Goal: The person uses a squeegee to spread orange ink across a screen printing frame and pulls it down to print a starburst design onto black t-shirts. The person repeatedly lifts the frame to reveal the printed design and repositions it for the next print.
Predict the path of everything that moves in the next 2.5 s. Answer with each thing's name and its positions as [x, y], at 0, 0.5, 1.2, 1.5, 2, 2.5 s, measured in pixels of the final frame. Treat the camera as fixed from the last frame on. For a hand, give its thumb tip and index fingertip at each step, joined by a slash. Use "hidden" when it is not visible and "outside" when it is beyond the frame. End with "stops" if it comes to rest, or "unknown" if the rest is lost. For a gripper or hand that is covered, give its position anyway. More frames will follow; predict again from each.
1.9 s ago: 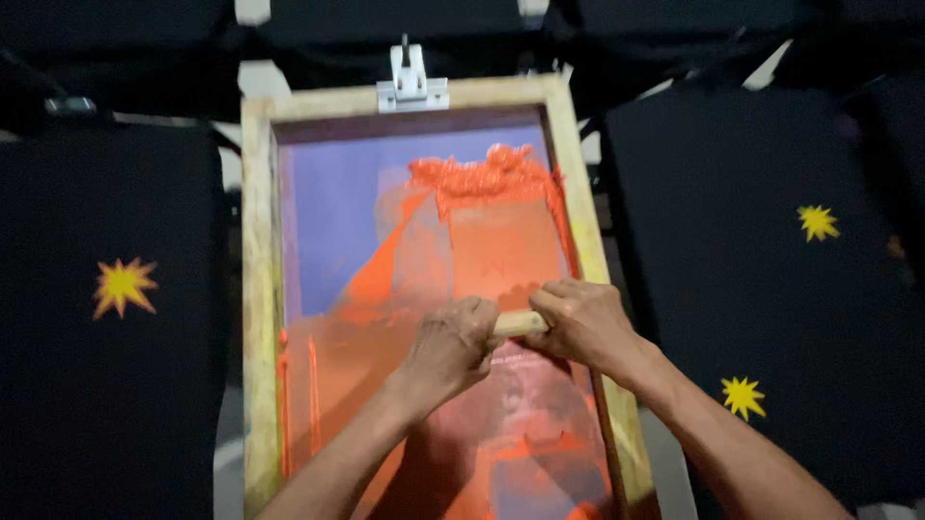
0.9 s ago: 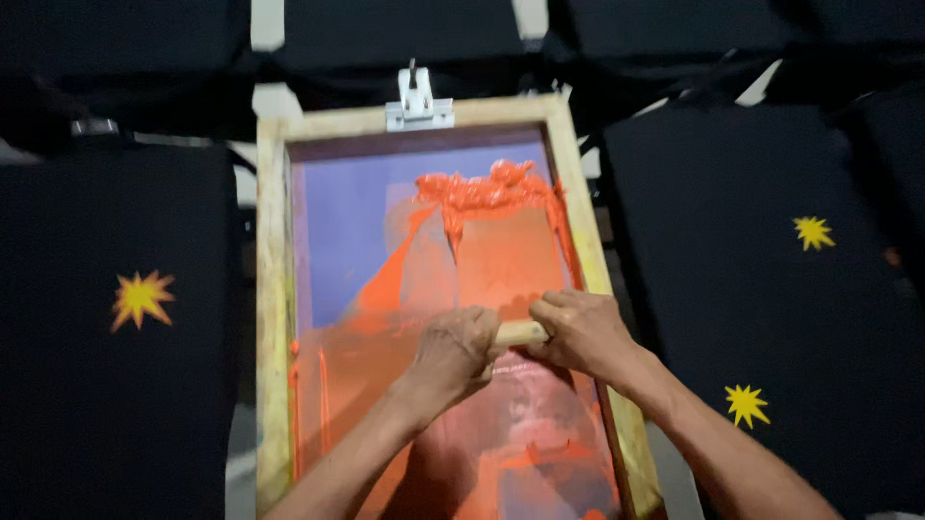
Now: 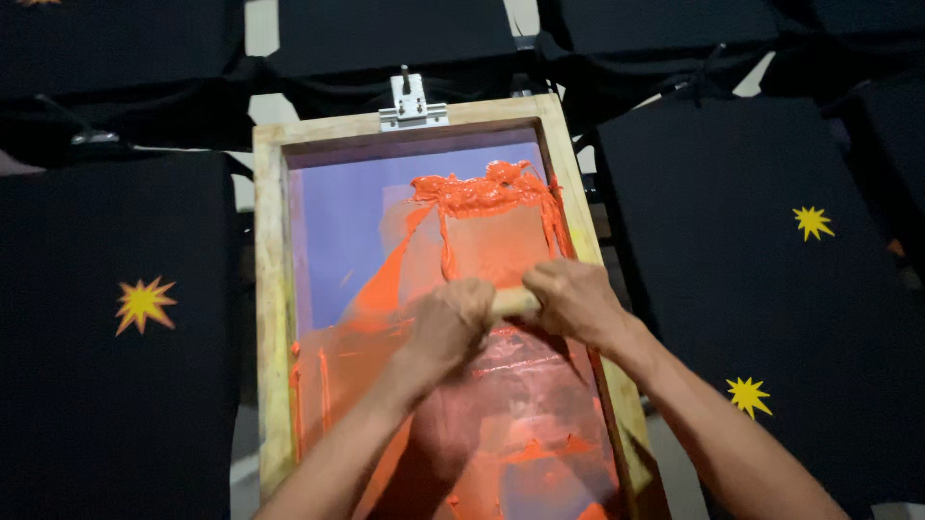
wooden squeegee: [513, 303] [500, 201] [509, 335] [516, 404] [553, 401] [551, 400]
left hand: [486, 342]/[481, 321] [484, 230]/[483, 213] [507, 379]/[486, 338] [366, 513]/[334, 482] outside outside
right hand: [521, 317]/[543, 303] [510, 224]/[522, 200] [537, 352]/[539, 333] [528, 429]/[530, 413] [587, 445]/[581, 422] [573, 430]/[575, 418]

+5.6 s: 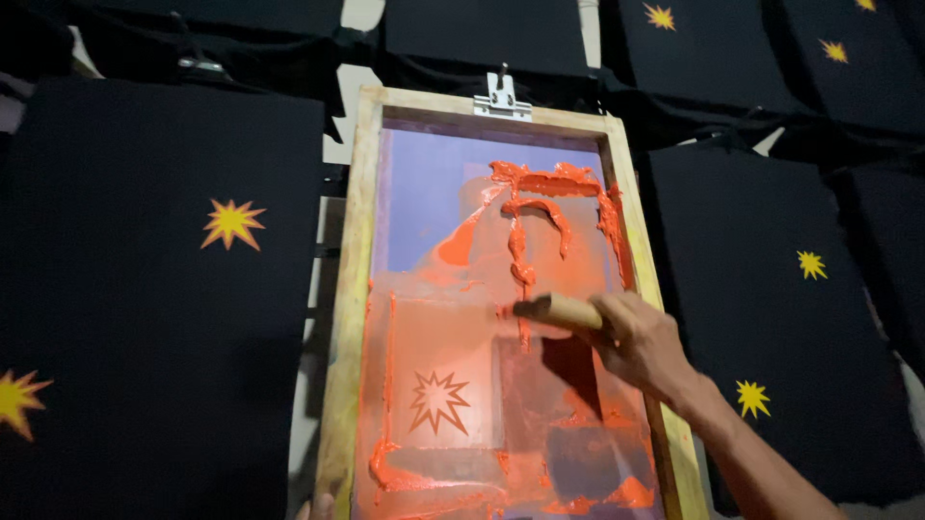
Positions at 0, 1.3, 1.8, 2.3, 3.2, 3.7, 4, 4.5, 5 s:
wooden squeegee: [568, 313] [568, 175] [544, 171] [544, 258] [444, 509] [434, 501] [435, 409] [450, 289] [490, 297]
right hand: [592, 339]/[593, 325] [598, 194]/[594, 179] [567, 191]/[568, 178] [555, 261]/[540, 251] outside outside/[446, 508] [474, 430]/[455, 418] [470, 321]/[482, 296] [508, 311]/[507, 296]

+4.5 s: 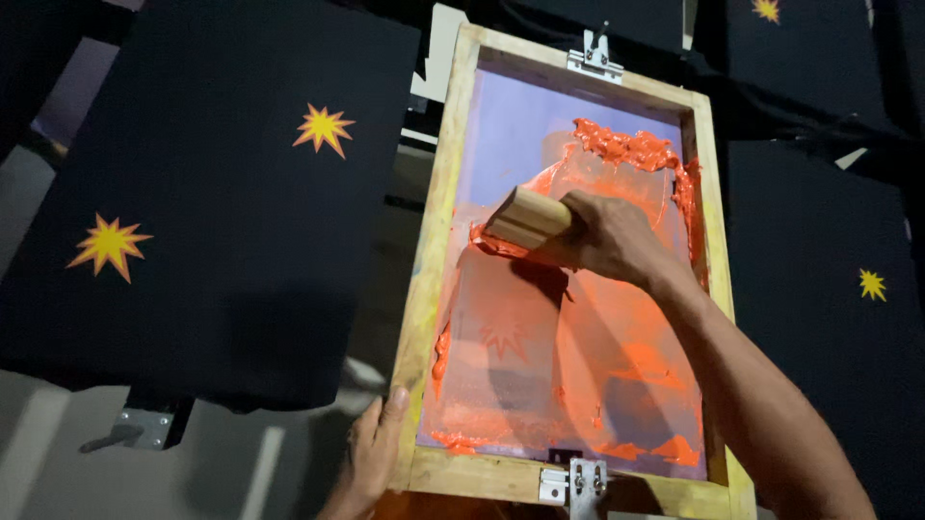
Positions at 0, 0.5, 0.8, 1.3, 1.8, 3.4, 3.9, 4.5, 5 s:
wooden screen printing frame: [574, 263] [575, 266] [583, 269] [574, 271] [566, 271] [570, 283] [555, 260] [560, 263] [563, 270]
wooden squeegee: [535, 225] [570, 243] [629, 225] [609, 277] [646, 353] [675, 436] stops
left hand: [401, 405]/[400, 438] [396, 403]/[394, 436] [399, 400]/[398, 434] [393, 400]/[397, 434] [389, 400]/[398, 424] [443, 171]/[444, 214] [418, 163]/[402, 194] [419, 172]/[410, 204] [423, 175]/[404, 214]
right hand: [555, 255]/[569, 235] [592, 254]/[590, 243] [646, 251]/[662, 246] [628, 319]/[643, 299] [669, 388]/[680, 372] [729, 267]/[704, 295] [728, 266]/[709, 294] [732, 271]/[710, 303] [726, 273]/[706, 305]

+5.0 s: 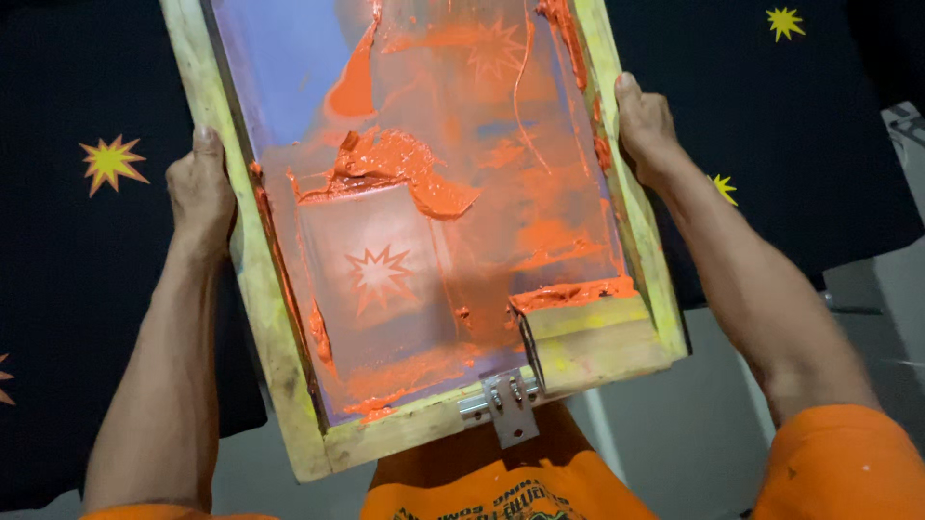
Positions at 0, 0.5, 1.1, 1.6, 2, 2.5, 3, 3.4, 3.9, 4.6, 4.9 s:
wooden screen printing frame: [426, 173] [425, 171] [431, 163] [431, 155] [431, 158] [428, 147] stops
wooden squeegee: [593, 335] [593, 335] [593, 335] [593, 335] [593, 335] [593, 335] [593, 335] [593, 335] [588, 342] [603, 303] [602, 319]
left hand: [204, 137]/[219, 192] [216, 145]/[252, 200] [215, 147]/[254, 189] [212, 146]/[258, 191] [216, 144]/[255, 191] [217, 147]/[252, 183] [215, 143]/[250, 187] [187, 136]/[189, 151] [358, 269]/[355, 259] [567, 324]/[568, 318] [580, 345]/[566, 361]
right hand: [626, 81]/[622, 127] [627, 73]/[621, 126] [622, 94]/[607, 149] [622, 91]/[626, 137] [624, 90]/[621, 141] [623, 85]/[634, 124] [618, 80]/[601, 126] [676, 107]/[677, 112] [617, 403]/[619, 346] [623, 319]/[629, 307] [649, 339]/[635, 334]

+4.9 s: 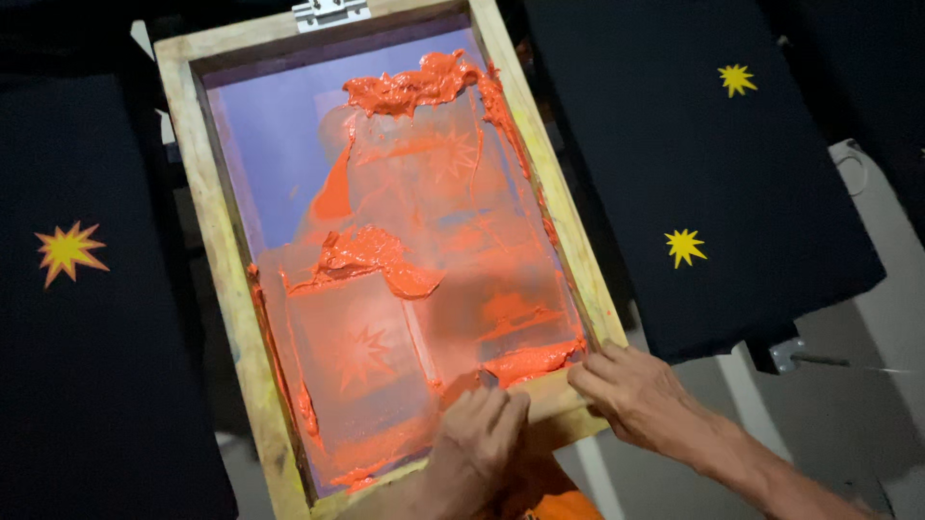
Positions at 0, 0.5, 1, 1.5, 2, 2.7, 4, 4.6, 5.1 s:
wooden squeegee: [543, 393] [534, 352] [360, 268] [332, 264] [309, 287] [326, 297] [326, 285] [349, 414] [310, 307]
left hand: [527, 418]/[517, 433] [525, 398]/[519, 394] [332, 291]/[325, 280] [315, 268]/[315, 253] [299, 315]/[284, 306] [316, 319]/[302, 319] [319, 320]/[305, 307] [333, 444]/[333, 437] [335, 329]/[298, 326]
right hand: [601, 403]/[586, 399] [564, 344]/[565, 351] [406, 275]/[403, 257] [399, 303]/[393, 284] [372, 293]/[366, 278] [399, 292]/[380, 282] [357, 296]/[358, 278] [397, 412]/[401, 401] [341, 306]/[365, 297]

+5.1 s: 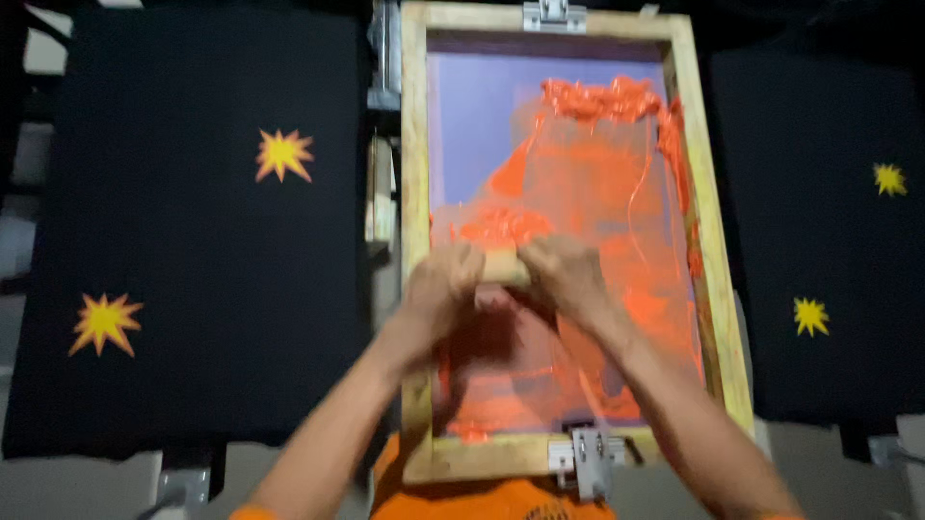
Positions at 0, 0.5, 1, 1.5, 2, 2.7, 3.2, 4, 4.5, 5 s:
wooden squeegee: [500, 267] [513, 369] [509, 308] [516, 346] [505, 310] [545, 223] [506, 248] [546, 368] [656, 136] [626, 108]
left hand: [507, 294]/[475, 281] [481, 382]/[483, 384] [483, 331]/[478, 324] [483, 381]/[482, 362] [479, 341]/[478, 321] [518, 229]/[534, 221] [481, 278]/[475, 257] [512, 398]/[505, 379] [627, 164]/[630, 143] [601, 127]/[606, 117]
right hand: [512, 276]/[541, 275] [523, 386]/[545, 373] [517, 321]/[542, 318] [538, 366]/[552, 350] [516, 331]/[538, 317] [561, 262]/[581, 251] [516, 273]/[535, 254] [550, 401]/[559, 385] [660, 165]/[686, 147] [629, 133]/[645, 111]

